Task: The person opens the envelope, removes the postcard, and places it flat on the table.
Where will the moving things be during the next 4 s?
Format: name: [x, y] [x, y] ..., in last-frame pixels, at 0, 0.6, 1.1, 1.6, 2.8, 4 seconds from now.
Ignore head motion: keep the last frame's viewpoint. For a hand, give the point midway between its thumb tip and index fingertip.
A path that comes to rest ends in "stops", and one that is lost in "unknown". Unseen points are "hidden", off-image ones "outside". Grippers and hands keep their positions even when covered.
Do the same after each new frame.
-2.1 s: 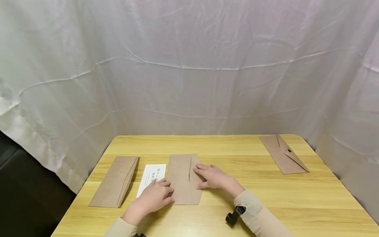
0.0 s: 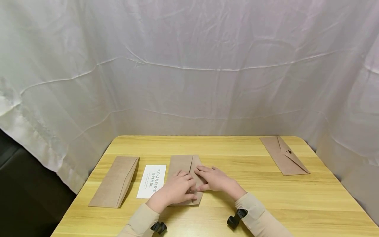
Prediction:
left hand: [194, 195] [193, 200] stops

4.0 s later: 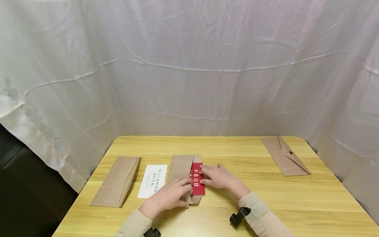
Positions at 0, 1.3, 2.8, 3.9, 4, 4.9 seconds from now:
red postcard with eight white characters: [196, 179] [199, 178] [212, 178] [219, 176] [220, 176] [222, 179]
right hand: [201, 177] [200, 166] [216, 166] [223, 163] [224, 163] [224, 167]

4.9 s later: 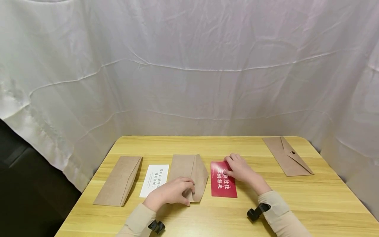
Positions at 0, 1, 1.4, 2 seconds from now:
left hand: [193, 199] [196, 198] [197, 190] [212, 176]
right hand: [225, 167] [223, 168] [226, 163] [246, 158]

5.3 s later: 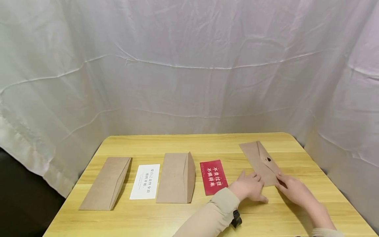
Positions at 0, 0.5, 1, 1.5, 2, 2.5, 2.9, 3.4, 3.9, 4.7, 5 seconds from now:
brown paper envelope with heart seal: [262, 163] [260, 168] [259, 174] [257, 178] [253, 179] stops
left hand: [268, 192] [264, 195] [259, 190] [254, 188] unknown
right hand: [276, 180] [274, 188] [272, 197] [268, 205] [262, 198] [257, 185] [255, 179] [255, 177] [264, 171] [275, 176] [272, 176]

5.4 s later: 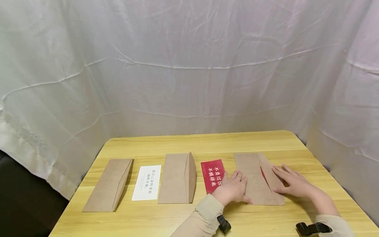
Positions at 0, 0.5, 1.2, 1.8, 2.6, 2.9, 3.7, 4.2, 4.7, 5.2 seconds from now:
left hand: [252, 189] [260, 195] [274, 198] [272, 198] stops

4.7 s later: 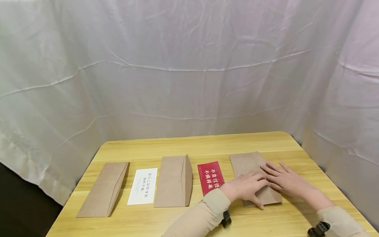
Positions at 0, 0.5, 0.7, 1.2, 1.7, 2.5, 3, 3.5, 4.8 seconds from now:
red postcard with four large white characters: hidden [259, 170] [263, 172] [268, 178] [269, 178] [269, 178] [269, 178] [270, 178] [279, 175]
right hand: [265, 179] [265, 177] [265, 175] [268, 173] [267, 171] [261, 165] [260, 164] [263, 165] [276, 161]

